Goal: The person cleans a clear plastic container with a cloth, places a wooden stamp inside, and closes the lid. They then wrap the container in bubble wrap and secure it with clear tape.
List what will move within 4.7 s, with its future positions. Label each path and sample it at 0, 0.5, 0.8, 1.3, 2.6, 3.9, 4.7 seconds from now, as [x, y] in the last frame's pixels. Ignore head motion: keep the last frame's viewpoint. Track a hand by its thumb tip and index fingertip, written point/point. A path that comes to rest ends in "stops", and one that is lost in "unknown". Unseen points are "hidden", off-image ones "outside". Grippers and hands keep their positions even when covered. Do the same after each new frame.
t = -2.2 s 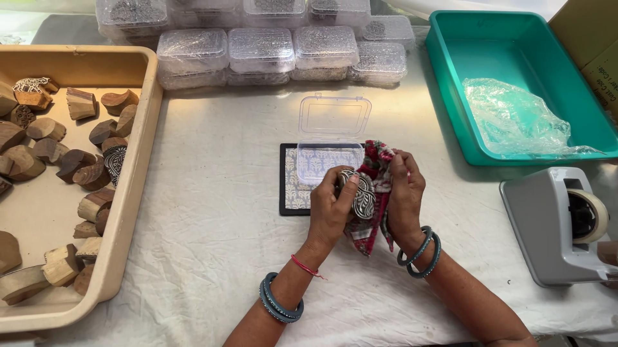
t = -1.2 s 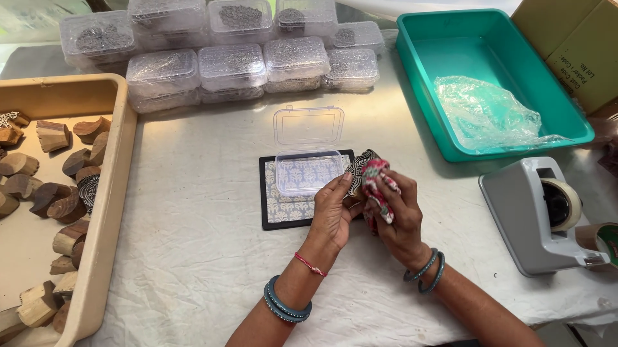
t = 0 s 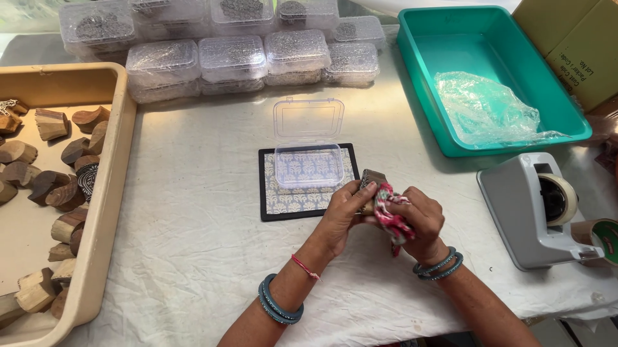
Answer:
carved wooden stamp: [371, 190] [344, 183] [336, 182] [327, 199] [299, 162] stops
red floral cloth: [392, 216] [372, 217] [444, 181] [452, 187] stops
left hand: [367, 185]/[376, 186] [326, 177]/[358, 169] [348, 187]/[333, 167] [340, 215]/[308, 154] [297, 190]/[270, 147] [296, 193]/[284, 159] [292, 194]/[283, 150]
right hand: [375, 218]/[390, 205] [362, 224]/[365, 199] [400, 206]/[410, 154] [338, 219]/[327, 183] [317, 161]/[319, 144] [323, 191]/[322, 145] [324, 191]/[319, 146]

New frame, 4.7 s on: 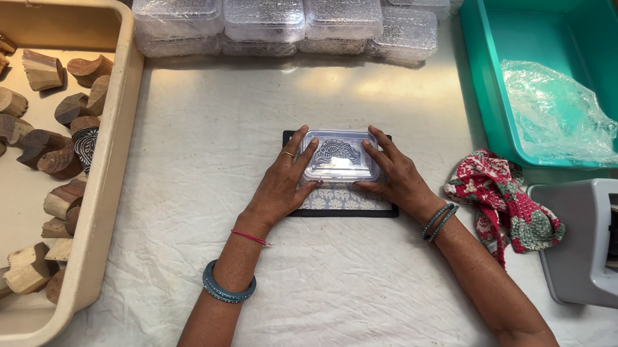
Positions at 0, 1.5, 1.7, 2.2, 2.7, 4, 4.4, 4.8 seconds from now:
bubble wrap sheet: [554, 114] [554, 114] [554, 114] [554, 114] [554, 114] [532, 103] outside [502, 180]
bubble wrap sheet: hidden hidden hidden hidden hidden [294, 167] [567, 41] [544, 101]
left hand: [321, 189]/[319, 139] [330, 186]/[305, 132] [330, 196]/[303, 137] [334, 194]/[334, 150] [328, 194]/[329, 152] [291, 152]/[305, 154] [616, 52]/[561, 32] [471, 192]/[445, 116]
right hand: [356, 190]/[361, 140] [348, 192]/[367, 131] [348, 193]/[373, 132] [357, 184]/[362, 143] [544, 113]/[548, 96] [561, 104]/[588, 77] outside [520, 209]/[558, 155]

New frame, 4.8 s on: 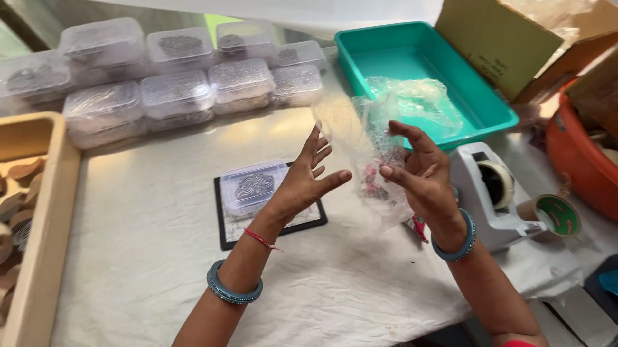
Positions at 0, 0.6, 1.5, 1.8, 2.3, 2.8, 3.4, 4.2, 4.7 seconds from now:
bubble wrap sheet: [365, 154] [231, 193] [236, 192] [246, 182] [224, 196] [225, 193] [216, 197] [213, 186] [238, 220]
left hand: [350, 171]/[323, 124] [255, 199]/[232, 192] [206, 194]/[195, 185] [235, 205]/[224, 193] [204, 201]/[176, 187] [223, 203]/[219, 202] [239, 216]/[217, 183] [195, 204]/[193, 199] [172, 237]/[185, 224]
right hand: [383, 170]/[392, 124] [268, 184]/[268, 141] [282, 173]/[286, 129] [283, 164]/[295, 128] [265, 188]/[254, 182] [263, 178]/[262, 176] [257, 189]/[257, 184] [268, 144]/[264, 144] [301, 260]/[289, 251]

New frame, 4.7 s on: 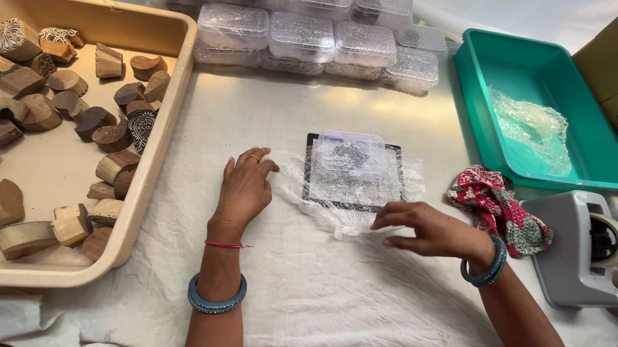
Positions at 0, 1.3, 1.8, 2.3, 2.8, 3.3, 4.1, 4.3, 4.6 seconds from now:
bubble wrap sheet: [346, 188] [355, 168] [337, 164] [364, 168] [345, 165] [333, 161] [346, 161] [351, 166] [350, 163]
left hand: [263, 179]/[277, 171] [285, 164]/[254, 118] [269, 158]/[264, 136] [329, 190]/[313, 134] [284, 117]/[281, 131] [270, 115]/[261, 125] [337, 196]/[332, 126] [338, 201]/[326, 127] [342, 201]/[326, 128]
right hand: [386, 248]/[375, 234] [416, 132]/[424, 146] [350, 175]/[354, 161] [344, 197]/[336, 166] [360, 209]/[352, 182] [352, 180]/[357, 141] [373, 200]/[385, 147] [398, 203]/[410, 159] [393, 173]/[398, 145]

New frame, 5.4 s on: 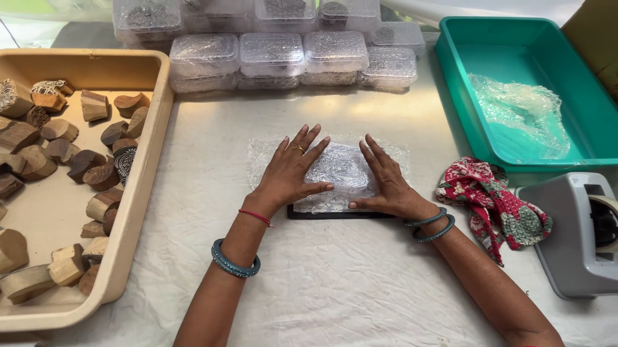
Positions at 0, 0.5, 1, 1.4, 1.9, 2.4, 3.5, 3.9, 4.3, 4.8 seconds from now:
bubble wrap sheet: [330, 169] [331, 169] [346, 180] [339, 174] [343, 181] [326, 177] [335, 183] [340, 183] [331, 185] [330, 185]
left hand: [335, 192]/[329, 139] [323, 205]/[323, 138] [301, 136]/[296, 137] [287, 164]/[273, 145] [320, 175]/[316, 156] [340, 190]/[338, 167] [299, 151]/[297, 151] [339, 175]/[329, 149] [339, 177]/[329, 166] [336, 173]/[329, 169]
right hand: [351, 208]/[361, 144] [349, 203]/[358, 147] [389, 136]/[382, 156] [390, 155]/[395, 142] [367, 138]/[371, 124] [339, 151]/[340, 150] [344, 154]/[344, 151] [345, 155]/[345, 151] [366, 158]/[363, 133] [375, 171]/[365, 162]

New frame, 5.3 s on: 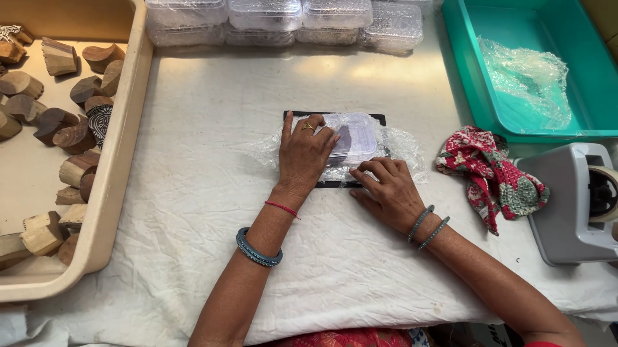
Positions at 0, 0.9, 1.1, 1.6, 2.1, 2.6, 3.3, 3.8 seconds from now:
carved wooden stamp: [341, 141] [344, 140] [344, 140] [343, 140] [342, 141] [342, 141] [358, 132] hidden
bubble wrap sheet: [343, 151] [336, 151] [336, 149] [335, 148] [347, 148] [339, 147] [333, 142] [340, 147]
left hand: [338, 138]/[329, 135] [346, 165]/[331, 138] [347, 164]/[332, 138] [348, 165]/[332, 135] [347, 164]/[338, 134] [348, 165]/[339, 134] [345, 161]/[336, 133] [346, 166]/[354, 117]
right hand: [353, 196]/[351, 171] [340, 135]/[347, 133] [362, 126]/[364, 122] [361, 150]/[343, 142] [402, 167]/[409, 141] [366, 157]/[369, 151] [353, 140]/[374, 100] [358, 145]/[355, 132]

